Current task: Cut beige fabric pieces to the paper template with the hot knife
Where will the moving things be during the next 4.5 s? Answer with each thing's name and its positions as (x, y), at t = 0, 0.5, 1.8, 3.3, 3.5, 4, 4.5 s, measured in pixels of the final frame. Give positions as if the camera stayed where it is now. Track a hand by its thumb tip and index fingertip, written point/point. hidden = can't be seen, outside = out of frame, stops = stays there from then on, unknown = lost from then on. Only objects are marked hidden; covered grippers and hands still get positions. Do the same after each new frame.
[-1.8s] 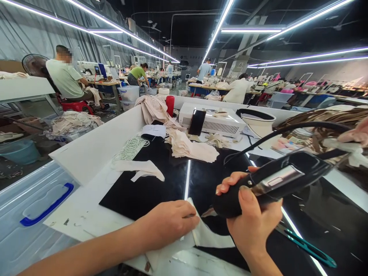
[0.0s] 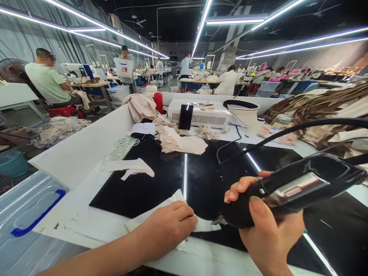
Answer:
black hot knife: (290, 189) (289, 190) (251, 177) (330, 152) stops
cream fabric piece: (174, 211) (174, 210) (174, 209) (183, 229) (183, 239) (178, 252) (169, 270)
left hand: (191, 227)/(195, 227) (188, 228)/(197, 227) (189, 227)/(197, 228) (188, 221)/(181, 196) (185, 220)/(180, 203) (182, 219)/(178, 217) (186, 232)/(180, 231)
right hand: (249, 193)/(261, 175) (247, 191)/(263, 174) (222, 180)/(235, 165) unknown

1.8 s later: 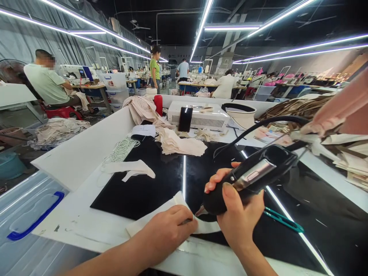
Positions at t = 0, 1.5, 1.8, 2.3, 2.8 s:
black hot knife: (250, 177) (322, 154) stops
cream fabric piece: (174, 211) (185, 230) (185, 239) (180, 253) (172, 270)
left hand: (190, 229)/(197, 229) (189, 222)/(182, 197) (186, 220)/(181, 204) (184, 219)/(179, 218) (188, 232)/(181, 232)

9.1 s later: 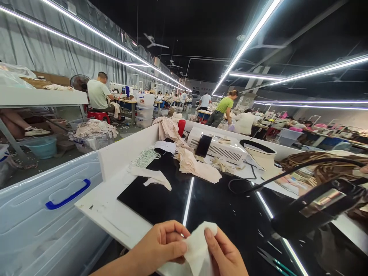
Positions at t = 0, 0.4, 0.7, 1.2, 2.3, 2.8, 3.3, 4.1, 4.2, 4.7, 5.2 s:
cream fabric piece: (197, 249) (182, 217) (185, 199) (203, 162) (200, 168) stops
cream fabric piece: (153, 176) (153, 176) (153, 176) (153, 176) (159, 181) (177, 202) (179, 226) (191, 248) (194, 252) (200, 259) (183, 215)
left hand: (190, 244)/(188, 240) (182, 203)/(176, 212) (186, 180)/(181, 190) (198, 141)/(195, 144) (161, 175)/(160, 175) (187, 187)/(185, 189) (192, 207)/(184, 211) (202, 213)/(195, 218) (206, 222)/(200, 228) (197, 241)/(196, 236) (169, 197)/(172, 199)
right hand: (202, 226)/(196, 234) (184, 199)/(181, 208) (189, 186)/(184, 189) (218, 166)/(216, 166) (190, 194)/(188, 194) (191, 194)/(178, 204) (196, 214)/(191, 226) (200, 254)/(194, 270) (205, 258)/(195, 272) (221, 233)/(213, 229) (209, 205)/(206, 203)

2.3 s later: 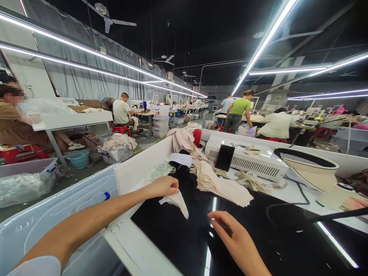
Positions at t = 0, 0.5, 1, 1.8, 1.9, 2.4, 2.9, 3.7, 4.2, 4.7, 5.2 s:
cream fabric piece: (174, 200) (193, 234) (196, 268) outside outside outside (203, 248) (202, 243) (201, 243) (205, 256) (204, 247)
left hand: (177, 192)/(176, 191) (205, 215)/(204, 215) (213, 242)/(204, 244) (228, 253)/(220, 258) (235, 269)/(228, 274) outside (186, 220)/(190, 223) (204, 250)/(223, 257) (206, 250)/(224, 253) (207, 268)/(229, 271) outside
right hand: (212, 220)/(209, 218) (212, 221)/(197, 232) (220, 254)/(214, 268) outside outside outside (239, 239)/(234, 234) outside/(221, 273) outside outside outside

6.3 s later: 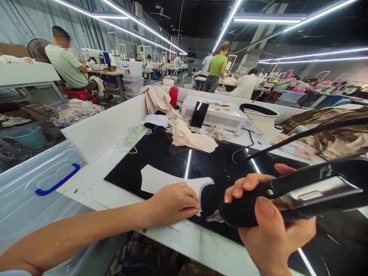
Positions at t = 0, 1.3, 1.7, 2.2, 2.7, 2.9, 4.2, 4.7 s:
black hot knife: (299, 195) (282, 190) (282, 190) (280, 189) (281, 187) (280, 187) (316, 183) (289, 170)
cream fabric piece: (175, 184) (176, 184) (175, 183) (175, 183) (175, 183) (175, 183) (175, 195) (174, 196)
left hand: (199, 211)/(198, 214) (199, 207)/(201, 211) (191, 207)/(201, 214) (191, 208)/(200, 215) (192, 209)/(201, 214) (191, 209)/(200, 214) (184, 217)/(198, 223) (208, 205)/(213, 206)
right hand: (256, 193)/(280, 168) (241, 186)/(264, 168) (243, 185)/(264, 168) (243, 185)/(264, 169) (246, 182)/(265, 167) (244, 183)/(264, 167) (259, 179)/(296, 164) (256, 165)/(282, 155)

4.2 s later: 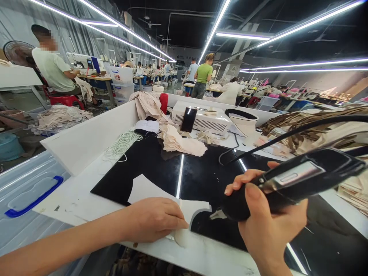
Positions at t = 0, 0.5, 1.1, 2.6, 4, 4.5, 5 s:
black hot knife: (287, 182) (266, 171) (263, 171) (270, 174) (273, 180) (253, 172) (270, 173)
left hand: (176, 226)/(191, 230) (200, 210)/(205, 211) (198, 211)/(203, 206) (197, 210)/(204, 206) (186, 209)/(194, 212) stops
right hand: (242, 181)/(271, 166) (239, 168)/(261, 158) (237, 167)/(261, 153) (241, 170)/(263, 159) (239, 176)/(263, 167) (228, 168)/(246, 159) (241, 170)/(262, 160)

